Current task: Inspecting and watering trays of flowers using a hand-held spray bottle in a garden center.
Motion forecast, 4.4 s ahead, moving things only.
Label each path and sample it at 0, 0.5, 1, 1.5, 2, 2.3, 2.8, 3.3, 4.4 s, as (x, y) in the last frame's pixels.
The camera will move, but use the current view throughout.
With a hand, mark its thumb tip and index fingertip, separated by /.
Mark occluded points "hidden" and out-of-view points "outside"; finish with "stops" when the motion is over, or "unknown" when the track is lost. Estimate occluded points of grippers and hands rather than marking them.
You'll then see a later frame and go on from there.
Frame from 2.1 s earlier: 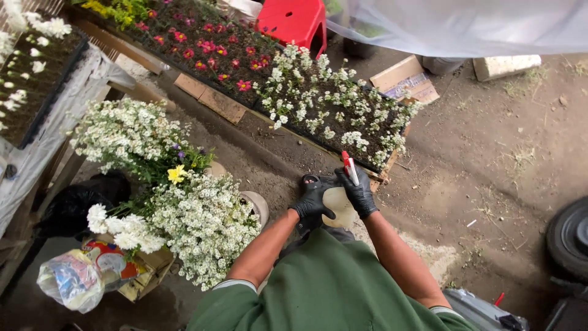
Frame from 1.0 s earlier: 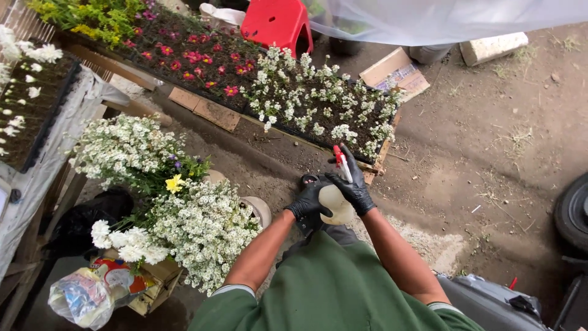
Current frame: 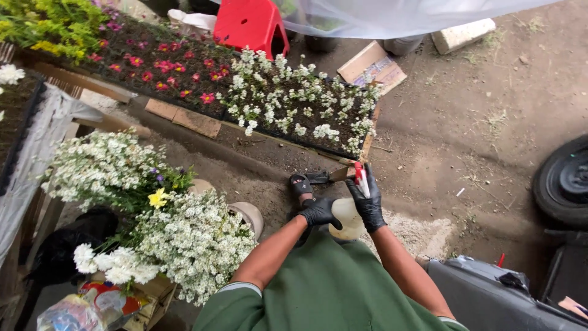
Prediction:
translucent spray bottle with red nozzle: (347, 212) (372, 218) (362, 220) (348, 216) (340, 196) (331, 189) (301, 174) (279, 157) (226, 140)
left hand: (344, 229)/(344, 205) (362, 234)/(367, 210) (360, 238)/(358, 214) (349, 233)/(346, 209) (338, 213)/(336, 186) (333, 207)/(329, 182) (309, 193)/(296, 171) (289, 173)/(274, 158) (238, 161)/(227, 144)
right hand: (346, 181)/(363, 165) (382, 189)/(393, 182) (359, 186)/(373, 172) (343, 188)/(353, 173) (331, 168)/(337, 164) (318, 162)/(323, 157) (274, 155)/(282, 155) (250, 141)/(246, 117) (202, 127)/(196, 112)

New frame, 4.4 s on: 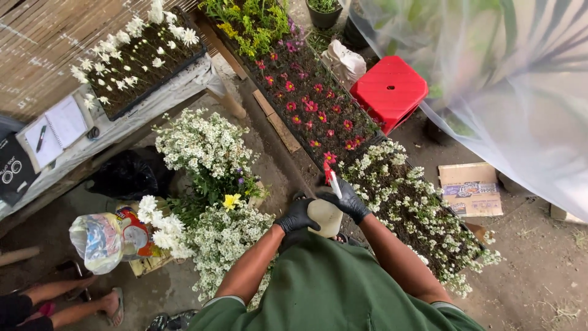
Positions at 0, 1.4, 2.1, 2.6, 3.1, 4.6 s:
translucent spray bottle with red nozzle: (325, 211) (344, 232) (373, 256) (363, 248) (352, 237) (348, 227)
left hand: (321, 231)/(318, 204) (338, 252)/(337, 222) (361, 270)/(365, 240) (356, 266)/(356, 237) (348, 255)/(344, 224) (345, 245)/(338, 215)
right hand: (317, 195)/(319, 178) (336, 209)/(340, 207) (374, 228)/(378, 230) (357, 221)/(362, 226) (339, 219)/(347, 200) (334, 210)/(332, 191)

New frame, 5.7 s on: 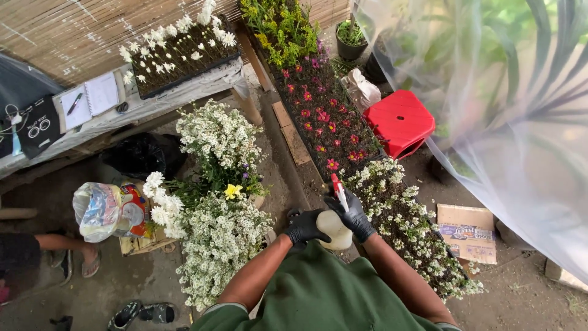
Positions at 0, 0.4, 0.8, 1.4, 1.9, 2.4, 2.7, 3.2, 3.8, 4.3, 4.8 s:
translucent spray bottle with red nozzle: (334, 223) (335, 229) (330, 228) (330, 223) (331, 223) (334, 229) (334, 235) (334, 237) (311, 188) (320, 185) (343, 225)
left hand: (330, 244)/(328, 216) (331, 251)/(329, 222) (328, 248)/(325, 221) (328, 244)/(325, 217) (328, 242)/(325, 215) (330, 247)/(327, 219) (332, 254)/(329, 225) (332, 254)/(327, 225) (308, 206)/(308, 185) (314, 201)/(318, 181) (336, 242)/(341, 220)
right hand: (320, 202)/(326, 196) (323, 206)/(329, 189) (320, 203)/(325, 184) (320, 202)/(324, 183) (319, 201)/(324, 181) (323, 211)/(327, 183) (325, 216)/(326, 189) (321, 214)/(322, 195) (304, 168)/(308, 160) (315, 157)/(319, 160) (338, 194)/(345, 199)

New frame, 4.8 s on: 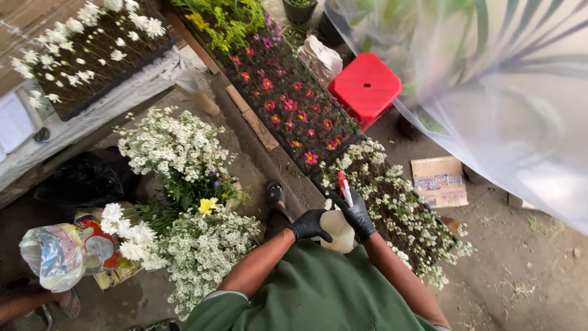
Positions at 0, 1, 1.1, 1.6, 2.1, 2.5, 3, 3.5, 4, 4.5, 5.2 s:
translucent spray bottle with red nozzle: (337, 224) (338, 202) (332, 194) (315, 168) (310, 182) (321, 210) (328, 224) (329, 241) (330, 263) (362, 270) (362, 258)
left hand: (333, 243)/(333, 215) (337, 222)/(328, 191) (331, 214)/(325, 183) (311, 188)/(310, 159) (308, 202)/(303, 176) (321, 228)/(313, 201) (329, 243)/(321, 213) (325, 260)/(322, 232) (328, 282)/(328, 250) (353, 283)/(355, 250) (358, 276)/(354, 243)
right hand: (327, 195)/(335, 198) (328, 172)/(341, 147) (322, 165)/(336, 140) (305, 135)/(315, 115) (295, 156)/(300, 134) (304, 182)/(308, 178) (314, 198)/(322, 173) (315, 219)/(320, 198) (322, 236)/(328, 235) (360, 243)/(365, 248) (361, 230)/(374, 208)

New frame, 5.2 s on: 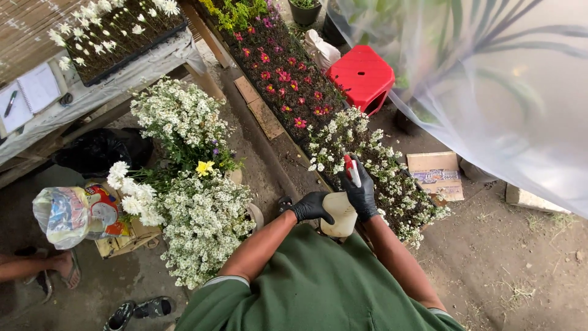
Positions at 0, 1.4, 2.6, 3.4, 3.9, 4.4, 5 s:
translucent spray bottle with red nozzle: (339, 208) (302, 164) (279, 124) (254, 89) (247, 77) (229, 53) (225, 49)
left hand: (334, 226)/(335, 200) (300, 182)/(297, 159) (278, 142)/(277, 123) (253, 103)/(253, 89) (248, 92)/(248, 80) (233, 74)/(235, 61) (226, 65)/(227, 54)
right hand: (336, 176)/(350, 158) (288, 134)/(292, 129) (267, 97)/(277, 72) (243, 64)/(249, 64) (230, 50)/(234, 46) (212, 23)/outside (209, 19)/(213, 19)

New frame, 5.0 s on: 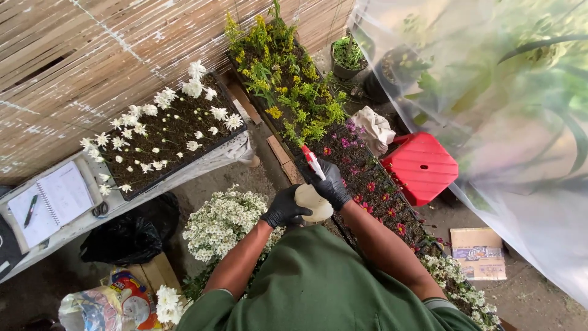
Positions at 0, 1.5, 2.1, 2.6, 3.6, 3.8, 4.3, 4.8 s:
translucent spray bottle with red nozzle: (313, 199) (345, 216) (350, 209) (343, 201) (330, 183) (328, 185) (320, 181) (313, 181)
left hand: (313, 216)/(305, 186) (342, 233)/(342, 204) (342, 227)/(345, 199) (335, 217)/(338, 190) (328, 202)/(323, 173) (326, 202)/(321, 173) (317, 198)/(311, 169) (313, 198)/(305, 171)
right hand: (300, 172)/(306, 173) (337, 177)/(350, 162) (342, 178)/(347, 165) (335, 168)/(339, 167) (320, 155)/(329, 134) (319, 160)/(322, 132) (304, 155)/(308, 147) (297, 153)/(302, 151)

